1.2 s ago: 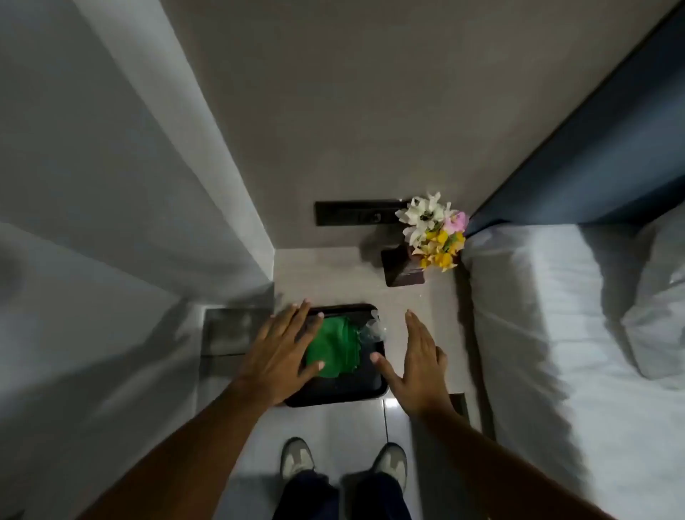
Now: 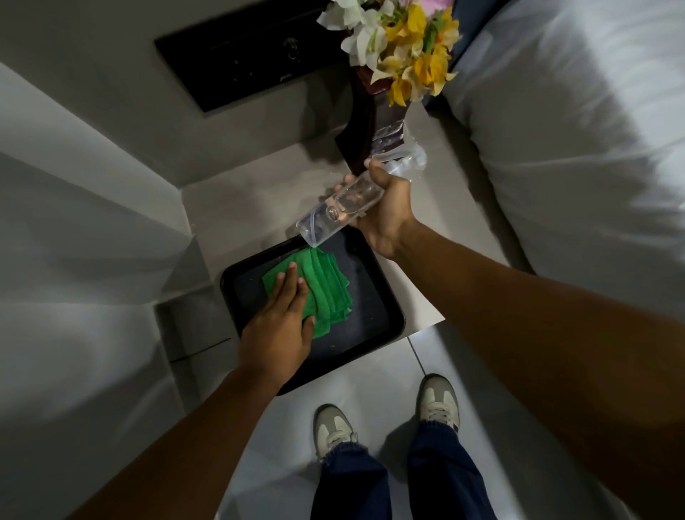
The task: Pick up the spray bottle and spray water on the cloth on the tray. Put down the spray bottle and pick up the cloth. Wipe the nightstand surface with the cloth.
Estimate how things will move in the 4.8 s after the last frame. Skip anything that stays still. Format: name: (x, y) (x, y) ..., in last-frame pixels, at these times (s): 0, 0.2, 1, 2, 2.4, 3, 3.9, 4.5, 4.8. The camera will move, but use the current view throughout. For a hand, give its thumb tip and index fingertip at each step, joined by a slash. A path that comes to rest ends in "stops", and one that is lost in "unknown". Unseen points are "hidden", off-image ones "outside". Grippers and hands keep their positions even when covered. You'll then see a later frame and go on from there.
clear plastic spray bottle: (353, 199) (349, 195) (256, 171) (269, 179) stops
folded green cloth: (310, 291) (310, 291) (310, 291) (310, 291) (304, 282) (421, 161) (387, 144) (402, 141) (397, 144)
left hand: (309, 319)/(299, 281) (309, 318)/(300, 281) (310, 310)/(298, 273) (296, 314)/(275, 269) (298, 317)/(287, 264) (429, 94)/outside (415, 104)/(447, 6) (414, 107)/(450, 8) (413, 108)/(452, 12)
right hand: (369, 173)/(358, 173) (364, 167)/(353, 165) (236, 187)/(250, 166) (295, 329)/(294, 269) (316, 295)/(296, 269) (416, 168)/(441, 154) (358, 172)/(406, 135) (356, 148)/(415, 132) (364, 122)/(410, 130)

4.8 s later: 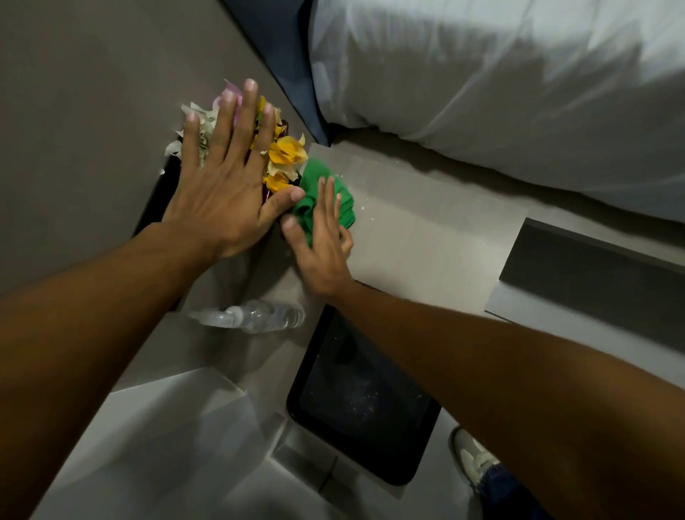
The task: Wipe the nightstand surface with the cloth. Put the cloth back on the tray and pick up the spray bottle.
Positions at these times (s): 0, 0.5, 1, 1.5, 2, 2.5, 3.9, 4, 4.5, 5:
clear plastic spray bottle: (255, 316) (255, 316) (255, 316) (255, 316) (255, 316) (255, 316) (255, 316) (255, 316) (249, 305) (387, 350)
folded green cloth: (323, 202) (325, 202) (329, 190) (330, 195) (334, 193) (308, 278) (359, 413) (363, 416) (366, 411) (366, 411)
left hand: (301, 183)/(265, 99) (302, 184)/(268, 99) (302, 182)/(268, 98) (301, 178)/(269, 94) (306, 182)/(272, 95) (303, 182)/(265, 98) (369, 446)/(333, 425) (367, 437)/(332, 418) (379, 429)/(343, 409) (382, 427)/(344, 410)
right hand: (282, 216)/(324, 182) (293, 216)/(324, 185) (293, 199)/(324, 173) (286, 218)/(320, 185) (313, 217)/(330, 176) (326, 294)/(316, 262) (395, 413)/(359, 416) (371, 382)/(340, 378) (254, 328)/(259, 300) (382, 378)/(374, 340)

